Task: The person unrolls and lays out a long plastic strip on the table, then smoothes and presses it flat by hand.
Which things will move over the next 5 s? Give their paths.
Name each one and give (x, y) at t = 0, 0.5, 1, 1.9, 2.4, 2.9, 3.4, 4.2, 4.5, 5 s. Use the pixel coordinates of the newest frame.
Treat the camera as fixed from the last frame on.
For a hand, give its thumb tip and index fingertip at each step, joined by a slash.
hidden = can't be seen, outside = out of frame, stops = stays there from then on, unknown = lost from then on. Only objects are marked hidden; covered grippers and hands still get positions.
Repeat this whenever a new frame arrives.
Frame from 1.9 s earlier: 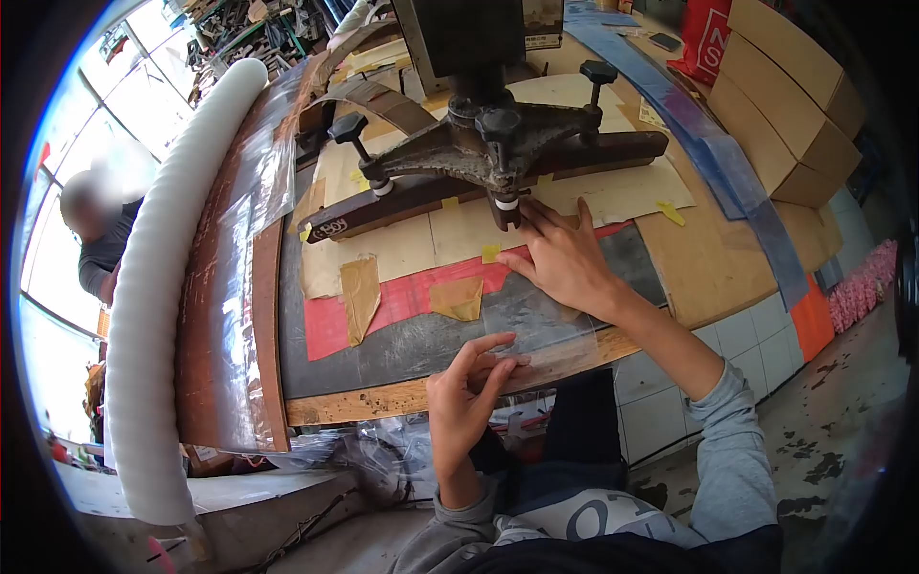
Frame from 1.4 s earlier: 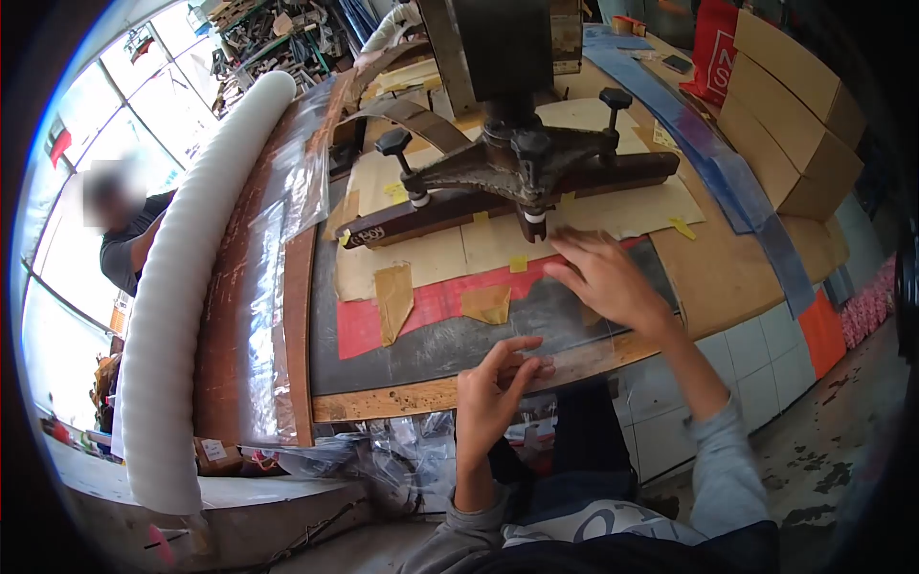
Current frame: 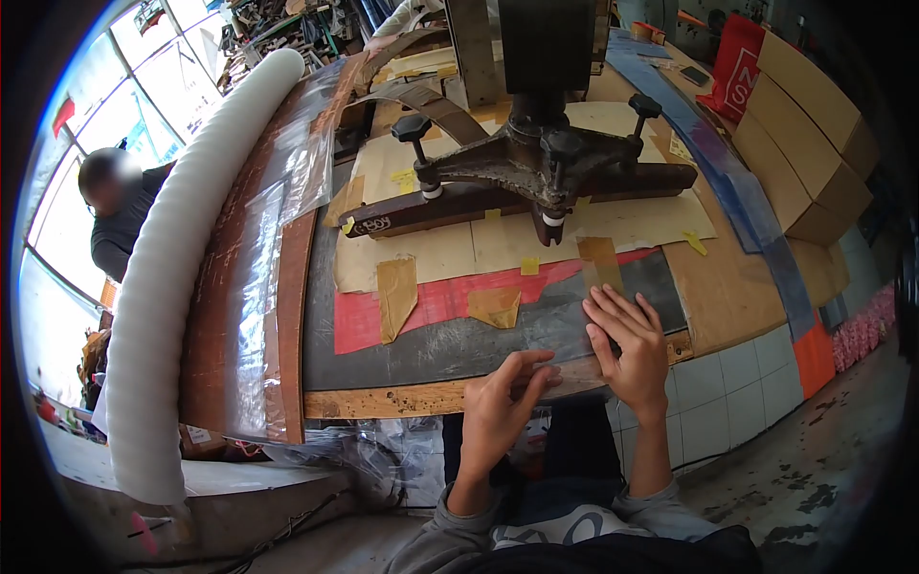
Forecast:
clear plastic sleeve: (569, 344) (568, 343) (570, 342) (520, 406) (519, 493) (513, 459) (480, 427) (240, 336) (244, 267) (255, 275)
left hand: (546, 372)/(545, 354) (546, 372)/(545, 354) (547, 372)/(545, 353) (445, 440)/(431, 436) (524, 529)/(524, 506) (413, 448)/(413, 412) (405, 474)/(399, 438) (295, 537)/(264, 498) (228, 347)/(220, 317) (227, 322)/(226, 302)

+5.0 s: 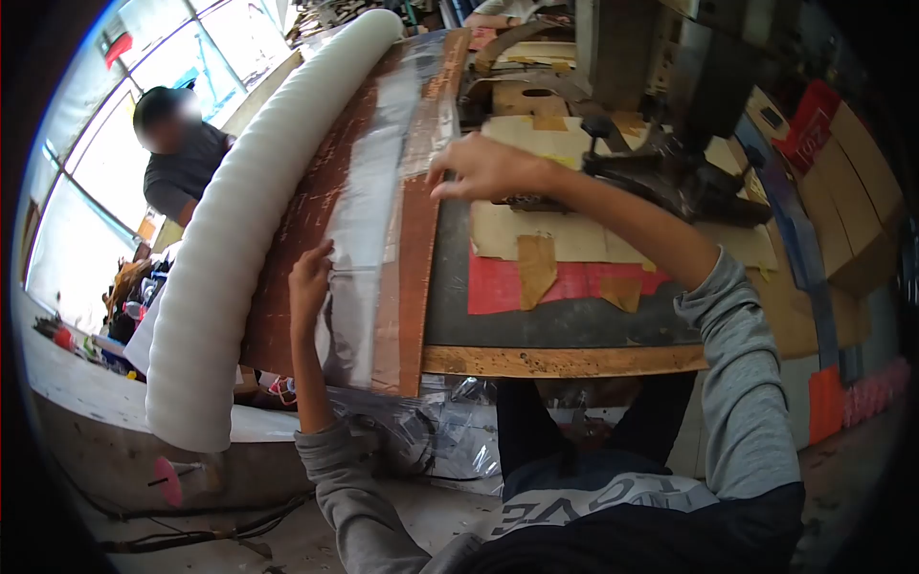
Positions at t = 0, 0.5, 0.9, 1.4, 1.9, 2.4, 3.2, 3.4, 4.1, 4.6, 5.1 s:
clear plastic sleeve: (366, 222) (386, 210) hidden hidden hidden hidden hidden hidden hidden hidden hidden
long stack of bluish plastic strips: (794, 230) (794, 230) (787, 235) (799, 223) (849, 294) (862, 358) (743, 320) (657, 312) stops
clear plastic sleeve: hidden hidden hidden hidden hidden hidden hidden hidden (641, 316) (669, 339) (790, 402)
left hand: (325, 265)/(328, 245) (377, 280)/(365, 246) (615, 329)/(617, 297) (616, 336)/(629, 325) (813, 325)/(813, 337) (810, 309)/(804, 294) (551, 340)/(552, 329) (430, 366)/(398, 347) (525, 306)/(514, 277) (607, 311)/(606, 280) (613, 330)/(622, 295)
right hand: (438, 200)/(436, 185) (789, 270)/(799, 254) (784, 233)/(807, 214) (811, 205)/(823, 196) (888, 337)/(899, 311) unknown

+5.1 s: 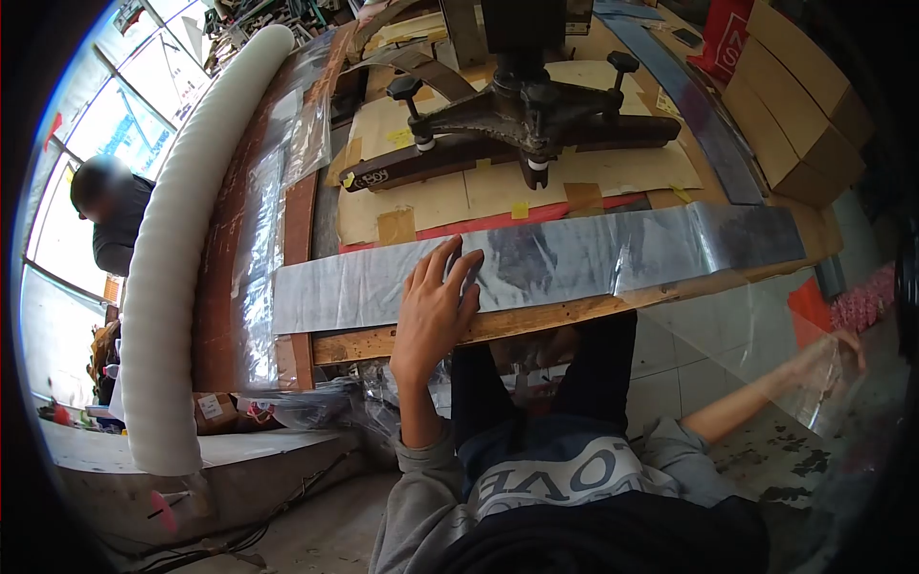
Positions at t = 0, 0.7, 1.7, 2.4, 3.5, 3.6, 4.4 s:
clear plastic sleeve: (747, 337) (605, 305) (531, 360) (602, 323) (609, 330) (624, 330) (560, 310)
left hand: (478, 291)/(479, 252) (611, 373)/(626, 345) (502, 315)/(493, 246) (577, 369)/(620, 227) (542, 296)/(551, 264) (560, 310)/(575, 286) (537, 238)/(555, 243)
right hand: (849, 388)/(854, 370) (647, 271)/(621, 260) (590, 325)/(578, 306) (608, 316)/(590, 330) (687, 292)/(659, 248) (673, 274)/(657, 224) (560, 254)/(545, 210)

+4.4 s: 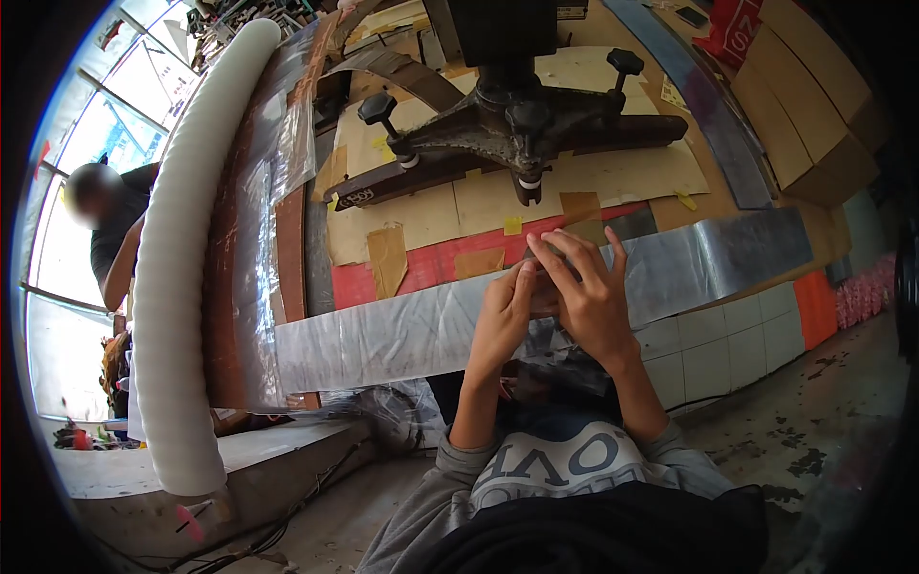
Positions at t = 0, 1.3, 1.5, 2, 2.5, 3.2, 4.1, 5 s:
clear plastic sleeve: (553, 337) (555, 336) (558, 336) (564, 348) (575, 340) (578, 292) (580, 321) (562, 309)
left hand: (529, 262)/(550, 262) (538, 266)/(544, 255) (545, 275)/(550, 263) (543, 282)/(513, 238) (573, 319)/(580, 293) (531, 262)/(534, 238) (557, 329)/(537, 271) (521, 309)/(524, 278)
right hand: (554, 278)/(537, 236) (556, 279)/(534, 244) (558, 278)/(546, 256) (561, 297)/(558, 287) (592, 293)/(594, 290) (584, 372)/(596, 374) (603, 280)/(625, 235) (554, 246)/(555, 226)

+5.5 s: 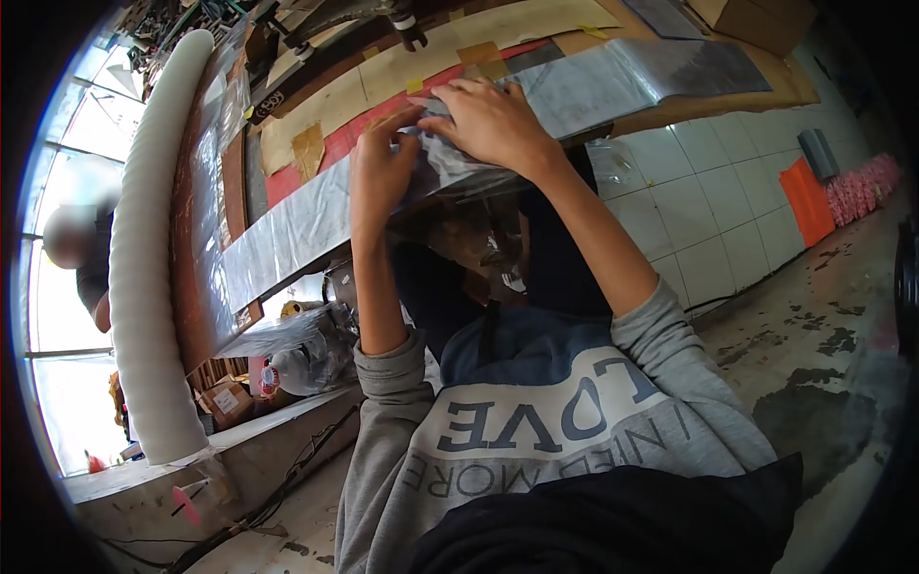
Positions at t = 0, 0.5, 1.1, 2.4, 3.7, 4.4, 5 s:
clear plastic sleeve: (459, 161) (466, 159) (471, 154) (459, 147) (473, 138) stops
right hand: (422, 128)/(440, 92) (426, 121)/(434, 87) (429, 116)/(435, 81) (440, 120)/(443, 80) (424, 95)/(443, 54) (427, 101)/(447, 58) (426, 102)/(447, 56)

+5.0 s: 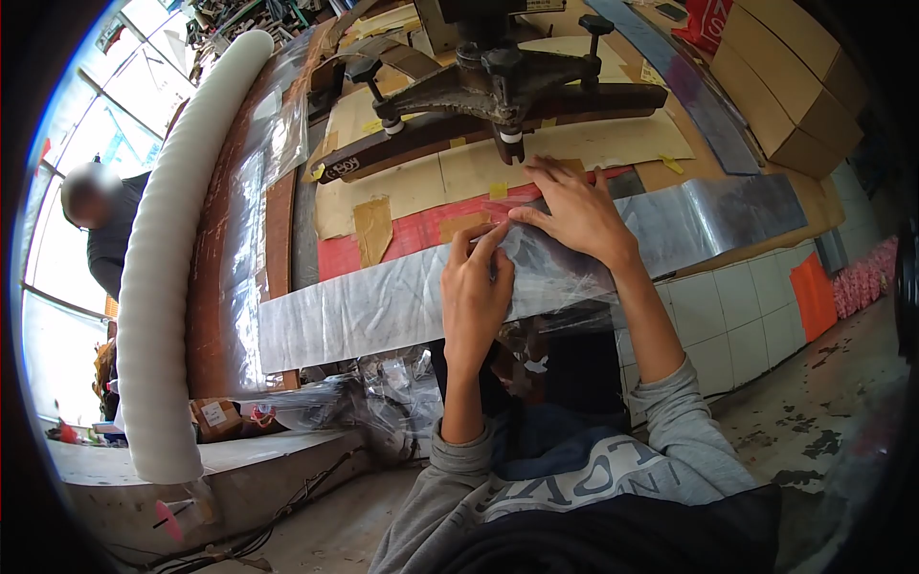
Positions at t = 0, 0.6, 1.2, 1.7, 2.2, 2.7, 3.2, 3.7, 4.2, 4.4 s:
clear plastic sleeve: (553, 270) (548, 270) (536, 260) (530, 259) (527, 255) (529, 254) (528, 254) (529, 263) (534, 269) (551, 264)
left hand: (502, 253)/(504, 224) (500, 254)/(501, 227) (508, 264)/(506, 240) (510, 265)/(506, 239) (511, 267)/(507, 240) (512, 267)/(507, 241) (512, 268)/(505, 243) (517, 287)/(507, 240) (526, 297)/(524, 250) (512, 290)/(513, 256)
right hand: (511, 216)/(536, 166) (513, 222)/(532, 164) (537, 276)/(548, 233) (540, 272)/(548, 233) unknown

